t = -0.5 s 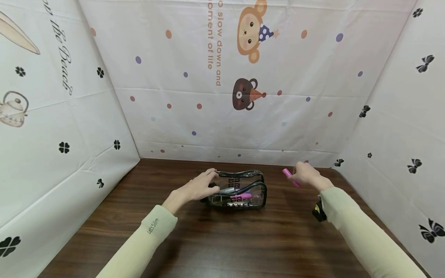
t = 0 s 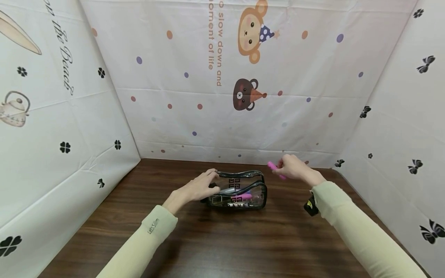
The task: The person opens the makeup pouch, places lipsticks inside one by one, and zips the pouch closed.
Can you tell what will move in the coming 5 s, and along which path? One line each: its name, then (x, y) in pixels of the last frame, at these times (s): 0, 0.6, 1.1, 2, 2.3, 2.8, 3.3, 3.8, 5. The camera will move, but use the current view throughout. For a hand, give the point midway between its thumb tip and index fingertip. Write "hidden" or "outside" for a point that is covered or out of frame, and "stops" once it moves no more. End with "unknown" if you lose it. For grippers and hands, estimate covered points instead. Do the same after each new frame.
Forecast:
pink lipstick tube: (277, 171) (255, 170) (248, 185) (250, 193) (250, 193) (250, 193) (250, 193) (250, 193) hidden
left hand: (221, 185) (221, 185) (221, 184) (221, 185) (221, 185) (221, 185) (224, 184) (234, 188) (237, 185)
right hand: (279, 175) (258, 174) (252, 178) (272, 194) (270, 193) (274, 194) (273, 193) (270, 191) (269, 180)

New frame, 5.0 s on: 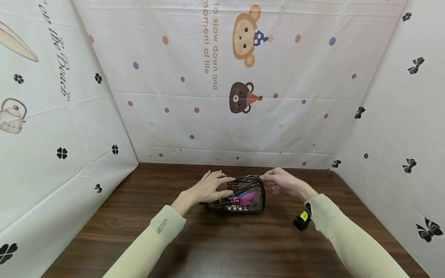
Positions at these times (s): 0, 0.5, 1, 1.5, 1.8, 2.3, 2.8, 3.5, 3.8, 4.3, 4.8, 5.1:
left hand: (235, 187) (235, 188) (238, 188) (255, 183) (268, 182) (272, 186) (271, 187) (275, 188) (273, 184) (267, 181) (261, 181) (261, 180)
right hand: (266, 181) (261, 179) (269, 181) (274, 191) (266, 196) (265, 200) (264, 197) (266, 201) (265, 200) (264, 196) (265, 191) (268, 189)

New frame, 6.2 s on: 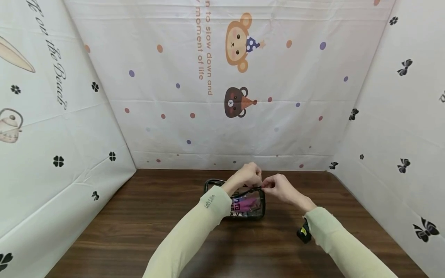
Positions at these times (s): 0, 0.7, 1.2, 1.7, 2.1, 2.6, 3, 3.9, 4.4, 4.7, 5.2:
left hand: (260, 184) (256, 185) (252, 184) (244, 183) (242, 184) (235, 183) (230, 185) (231, 183) (232, 183) (230, 183) (223, 182)
right hand: (264, 191) (264, 193) (266, 192) (268, 193) (268, 193) (269, 193) (270, 193) (239, 187) stops

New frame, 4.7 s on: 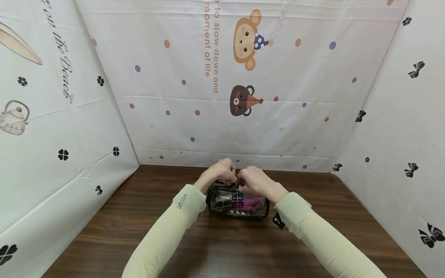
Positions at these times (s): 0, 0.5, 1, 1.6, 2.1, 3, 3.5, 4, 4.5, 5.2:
left hand: (234, 182) (227, 180) (221, 179) (213, 178) (209, 181) (212, 185) (212, 184) (212, 183) (212, 185) (210, 190)
right hand: (246, 187) (245, 188) (247, 187) (248, 185) (248, 186) (226, 182) (219, 183) stops

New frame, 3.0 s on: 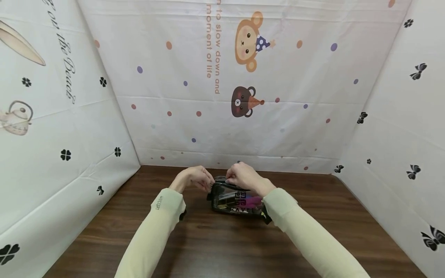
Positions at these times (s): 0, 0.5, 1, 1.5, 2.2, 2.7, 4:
left hand: (213, 186) (213, 185) (213, 185) (213, 186) (211, 191) (210, 195) unknown
right hand: (227, 183) (220, 184) stops

